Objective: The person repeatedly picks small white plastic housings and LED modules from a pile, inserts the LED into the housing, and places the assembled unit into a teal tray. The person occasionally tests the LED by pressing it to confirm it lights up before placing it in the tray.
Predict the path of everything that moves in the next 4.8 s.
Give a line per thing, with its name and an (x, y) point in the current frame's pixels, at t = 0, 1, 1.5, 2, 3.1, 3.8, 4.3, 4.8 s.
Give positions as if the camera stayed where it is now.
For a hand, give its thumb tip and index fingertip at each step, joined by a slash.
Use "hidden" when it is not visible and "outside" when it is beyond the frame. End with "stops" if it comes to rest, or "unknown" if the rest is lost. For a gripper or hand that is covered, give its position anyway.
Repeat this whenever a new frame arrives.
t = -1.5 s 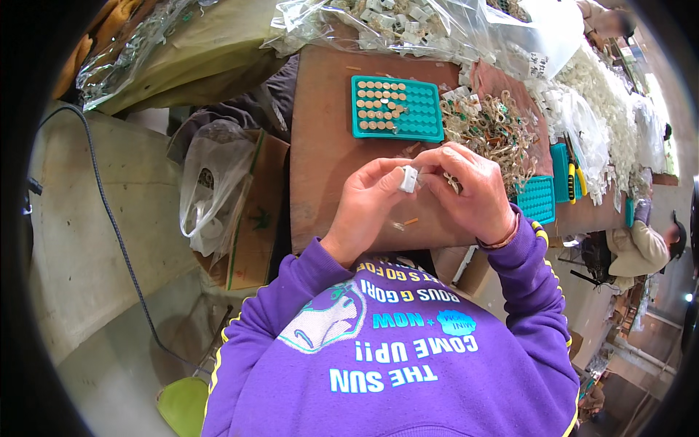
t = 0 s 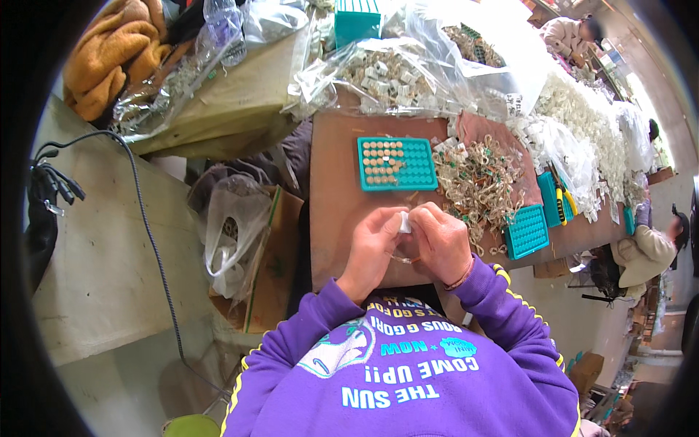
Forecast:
white hinged plastic housing: hidden hidden hidden hidden (432, 160) (367, 221) stops
LED module with coiled wire: hidden hidden hidden hidden hidden (404, 228) (399, 242) (412, 236)
left hand: (395, 215)/(405, 209) (449, 153)/(451, 140) (416, 174)/(416, 169) (445, 142)/(444, 134) (432, 148)/(427, 137) (371, 233)/(379, 209) (379, 224)/(388, 218) (390, 226)/(390, 217)
right hand: (410, 227)/(415, 220) (449, 252)/(449, 251) (443, 240)/(443, 235) (450, 239)/(452, 236) (414, 241)/(411, 224) (420, 244)/(417, 233) (416, 261)/(411, 255) (421, 247)/(426, 231)

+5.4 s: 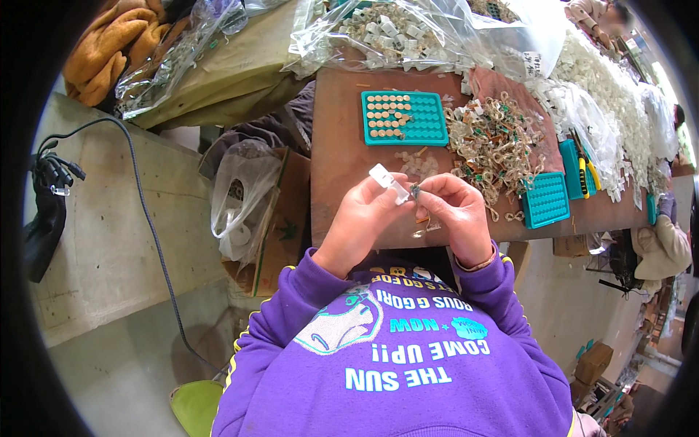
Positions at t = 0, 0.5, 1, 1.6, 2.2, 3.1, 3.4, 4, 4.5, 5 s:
white hinged plastic housing: (389, 184) (400, 191) (413, 195) (415, 202) (402, 179) (400, 175) (395, 172) (382, 147) (384, 144) (386, 143)
LED module with coiled wire: (421, 213) (424, 238) (424, 250) (412, 259) (416, 232) (417, 229) (411, 226) (391, 193) (387, 196) (392, 192)
left hand: (396, 190)/(401, 174) (405, 211)/(404, 186) (409, 219)/(403, 202) (415, 226)/(406, 211) (404, 190)/(394, 187) (404, 190)/(393, 185) (394, 182)/(387, 179) (369, 149)/(377, 148) (373, 149)/(379, 148) (376, 150)/(383, 147)
right hand: (422, 195)/(418, 190) (413, 212)/(409, 207) (420, 215)/(416, 214) (420, 222)/(422, 222) (417, 200)/(414, 201) (414, 204)/(415, 204) (407, 205)/(408, 207) (429, 123)/(431, 114) (420, 97)/(418, 92) (416, 119)/(415, 112)

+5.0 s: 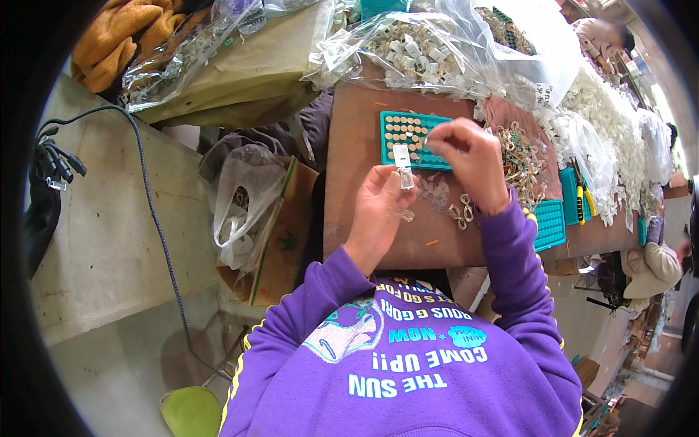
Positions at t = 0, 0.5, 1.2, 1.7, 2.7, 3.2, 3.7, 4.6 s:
white hinged plastic housing: (403, 166) (412, 170) (401, 163) (404, 166) (405, 167) (428, 193) (418, 209) (427, 211)
LED module with coiled wire: (405, 214) (406, 217) (402, 216) (402, 215) (404, 217) (412, 238) (411, 247) (422, 243)
left hand: (393, 172)/(399, 169) (400, 177)/(405, 175) (389, 171)/(397, 170) (390, 170)/(398, 168) (394, 174)/(399, 173) (414, 192)/(425, 188) (406, 197)/(433, 191) (413, 203)/(425, 196)
right hand: (434, 145)/(434, 138) (418, 187)/(420, 181) (416, 189)/(409, 177) (427, 131)/(428, 128) (417, 197)/(411, 175) (427, 188)/(423, 178) (423, 219)/(421, 196) (429, 216)/(426, 197)

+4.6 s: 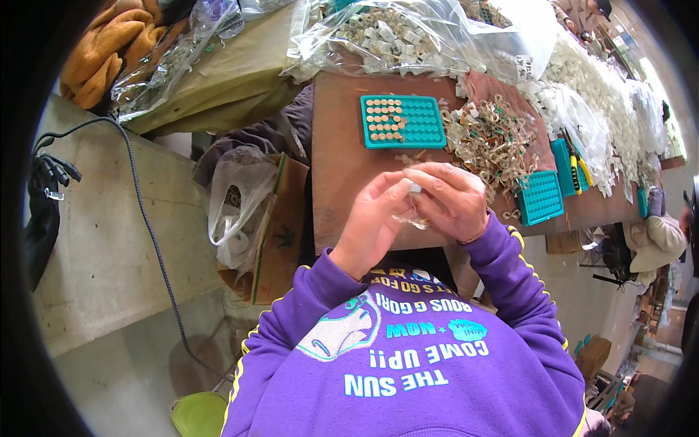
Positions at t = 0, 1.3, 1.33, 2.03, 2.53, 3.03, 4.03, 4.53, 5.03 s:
white hinged plastic housing: (414, 188) (400, 176) (400, 175) (376, 170) (393, 177) (401, 180) stops
LED module with coiled wire: (412, 221) (391, 207) (391, 206) (370, 202) (379, 205) (388, 208) stops
left hand: (399, 181)/(411, 173) (386, 173)/(391, 162) (386, 173)/(391, 163) (363, 169)/(374, 157) (377, 174)/(388, 163) (384, 174)/(398, 167) (387, 175)/(399, 169) stops
right hand: (416, 193)/(411, 172) (430, 196)/(428, 188) (430, 196)/(428, 187) (410, 195)/(411, 189) (420, 176)/(422, 167) (411, 180)/(412, 176) (414, 177)/(414, 172) (416, 178)/(419, 173) (412, 178)/(411, 176)

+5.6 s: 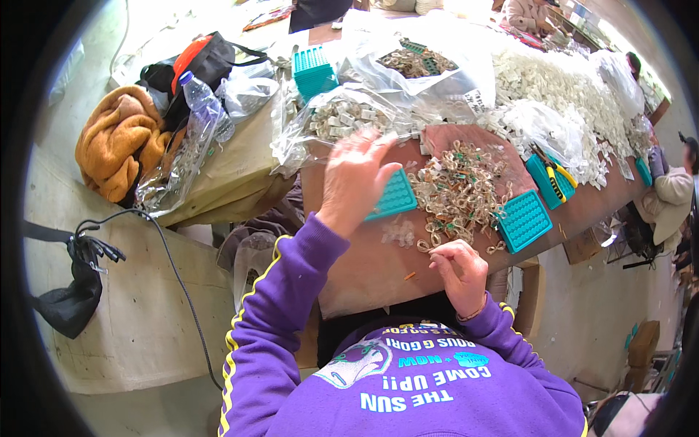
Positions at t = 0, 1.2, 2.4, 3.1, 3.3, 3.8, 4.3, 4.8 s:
white hinged plastic housing: hidden (418, 182) (359, 250) (364, 258) (366, 257) (376, 251) (384, 251) (398, 260)
LED module with coiled wire: hidden hidden (402, 253) (404, 259) (401, 255) (411, 273) (411, 277) (412, 302)
left hand: (390, 160)/(389, 141) (409, 184)/(407, 175) (372, 248)/(380, 237) (387, 256)/(381, 246) (387, 256)/(384, 250) (381, 258)/(385, 244) (386, 264)/(376, 255) (396, 276)/(390, 264)
right hand: (434, 256)/(435, 252) (433, 245)/(435, 235) (409, 247)/(409, 233) (398, 259)/(396, 250) (397, 261)/(395, 252) (406, 253)/(402, 249) (399, 257)/(398, 259) (405, 275)/(405, 274)

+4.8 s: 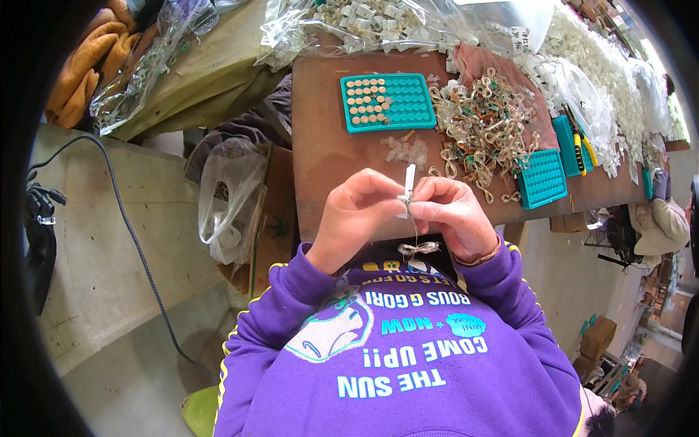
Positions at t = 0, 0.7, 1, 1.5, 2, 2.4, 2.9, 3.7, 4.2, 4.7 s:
white hinged plastic housing: (408, 189) (409, 189) (416, 202) (398, 179) (390, 175) (374, 155) (360, 139) (374, 138) stops
LED module with coiled wire: (417, 245) (411, 244) (412, 259) (413, 234) (406, 229) (384, 202) (361, 193) hidden hidden hidden
left hand: (402, 208)/(397, 193) (403, 203)/(398, 193) (410, 215)/(405, 204) (395, 196)/(388, 187) (380, 182)/(379, 181) (360, 160)/(371, 158) (347, 145)/(354, 143) (363, 144)/(370, 140) stops
right hand: (414, 209)/(414, 208) (416, 204)/(411, 205) (416, 214)/(415, 209) (407, 210)/(407, 209) (396, 212)/(397, 213) (394, 194)/(393, 182) (395, 119)/(398, 114) (391, 143)/(391, 136) (389, 157)/(386, 149) (386, 158)/(377, 146)

